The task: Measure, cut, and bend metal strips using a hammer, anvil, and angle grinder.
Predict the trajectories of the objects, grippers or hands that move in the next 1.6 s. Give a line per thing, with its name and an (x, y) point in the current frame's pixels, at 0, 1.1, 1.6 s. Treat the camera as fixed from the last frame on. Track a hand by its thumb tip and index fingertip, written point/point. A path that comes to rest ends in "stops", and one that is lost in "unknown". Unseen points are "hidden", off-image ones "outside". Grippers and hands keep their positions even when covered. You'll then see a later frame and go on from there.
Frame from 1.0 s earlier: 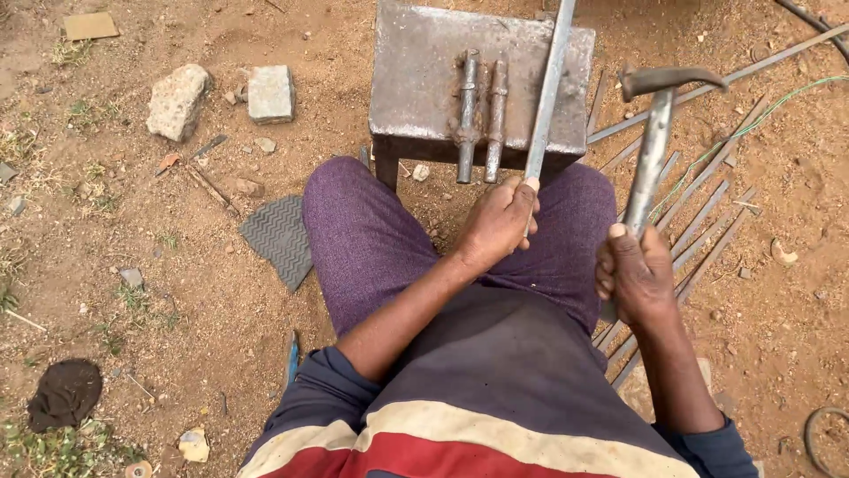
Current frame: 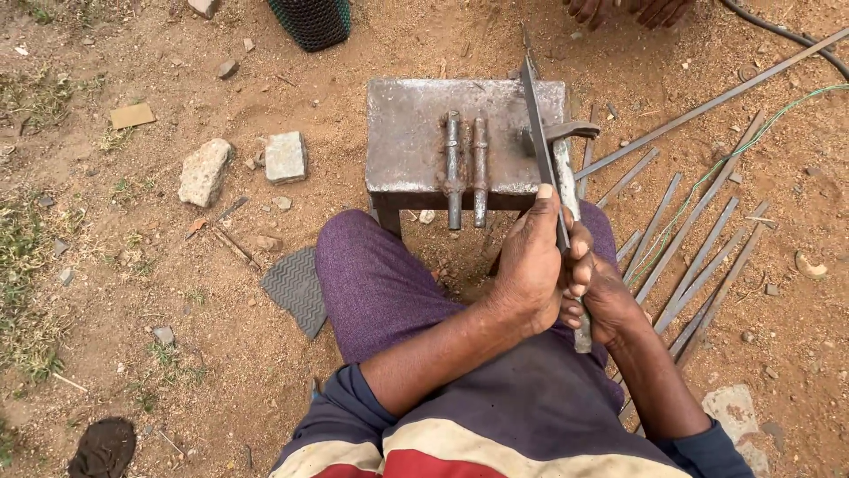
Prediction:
flat metal strip: (543, 146) (579, 232) (563, 168)
hammer with metal handle: (568, 202) (556, 163) (556, 163)
left hand: (540, 191)/(571, 222) (566, 282)/(574, 321) (550, 260)/(563, 260)
right hand: (575, 253)/(569, 274) (553, 212)/(599, 162) (563, 144)/(545, 198)

